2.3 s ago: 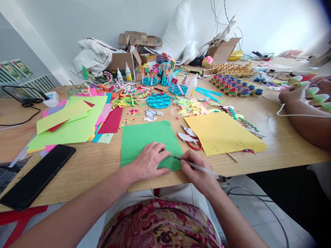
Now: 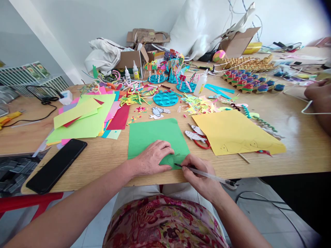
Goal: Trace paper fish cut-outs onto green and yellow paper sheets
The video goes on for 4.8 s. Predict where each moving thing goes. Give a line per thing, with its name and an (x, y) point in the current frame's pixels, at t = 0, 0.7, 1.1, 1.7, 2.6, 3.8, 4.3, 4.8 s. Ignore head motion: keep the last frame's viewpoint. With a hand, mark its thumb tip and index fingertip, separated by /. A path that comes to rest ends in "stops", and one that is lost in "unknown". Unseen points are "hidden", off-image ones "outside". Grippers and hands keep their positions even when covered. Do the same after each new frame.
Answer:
right hand: (185, 167)/(185, 172) (185, 164)/(184, 168) (181, 162)/(180, 164) (185, 165)/(185, 169) (181, 162)/(179, 164) (186, 167)/(186, 172) (182, 164)/(181, 168) (182, 165)/(182, 170)

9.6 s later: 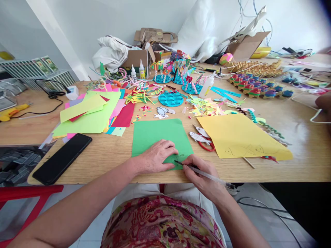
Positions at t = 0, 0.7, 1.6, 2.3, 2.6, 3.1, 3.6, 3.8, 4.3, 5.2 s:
clear pen with black tip: (204, 174) (206, 171) (205, 172) (205, 171) (205, 172) (212, 174) (202, 171) stops

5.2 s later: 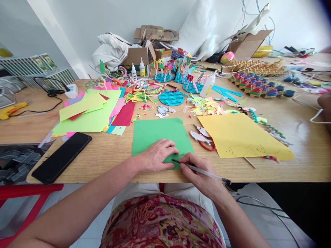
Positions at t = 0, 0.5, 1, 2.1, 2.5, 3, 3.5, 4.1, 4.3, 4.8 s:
clear pen with black tip: (201, 171) (203, 171) (202, 171) (201, 171) (201, 171) (201, 170) (202, 171) (202, 170) (202, 170) (211, 169)
right hand: (183, 164)/(181, 168) (183, 164)/(182, 169) (183, 164)/(182, 168) (182, 164)/(181, 168) (182, 164)/(181, 168) (182, 164)/(180, 167) (183, 164)/(181, 168) (183, 164)/(182, 168) (183, 164)/(181, 168) (188, 161)/(187, 164)

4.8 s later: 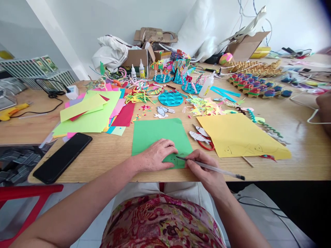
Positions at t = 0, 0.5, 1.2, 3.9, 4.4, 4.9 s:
clear pen with black tip: (210, 167) (241, 188) (213, 180) hidden hidden (204, 158)
left hand: (173, 166)/(177, 155) (171, 155)/(177, 154) (162, 138)/(168, 136) (160, 113)/(166, 114) (157, 114)/(165, 114) (160, 113)/(173, 113)
right hand: (187, 161)/(186, 163) (213, 168)/(212, 166) (199, 165)/(196, 158) unknown

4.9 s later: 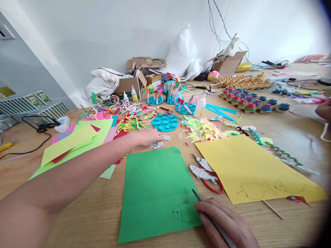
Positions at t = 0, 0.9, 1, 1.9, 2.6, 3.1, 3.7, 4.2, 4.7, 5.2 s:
clear pen with black tip: (214, 220) (216, 224) (218, 226) (217, 237) (216, 239) (206, 247) (177, 234) (179, 238) (207, 234) (194, 242)
white paper fish cut-out: hidden hidden hidden (151, 215) (155, 211) (156, 219) (154, 215) (156, 220) (159, 221) (158, 223)
left hand: (155, 142)/(168, 141) (154, 137)/(153, 140) (153, 132)/(153, 134) (145, 215)/(146, 204) (144, 222)/(146, 216) (135, 211)/(142, 210) (134, 223)/(146, 214) (134, 222)/(150, 220) (136, 220)/(152, 224) (137, 223)/(152, 224)
right hand: (206, 216)/(194, 211) (204, 216)/(193, 211) (204, 216)/(194, 211) (190, 208)/(185, 199) (191, 212)/(185, 205) (182, 222)/(174, 215) (163, 221)/(154, 214) (164, 224)/(154, 218) (182, 214)/(174, 206) (176, 223)/(167, 217)

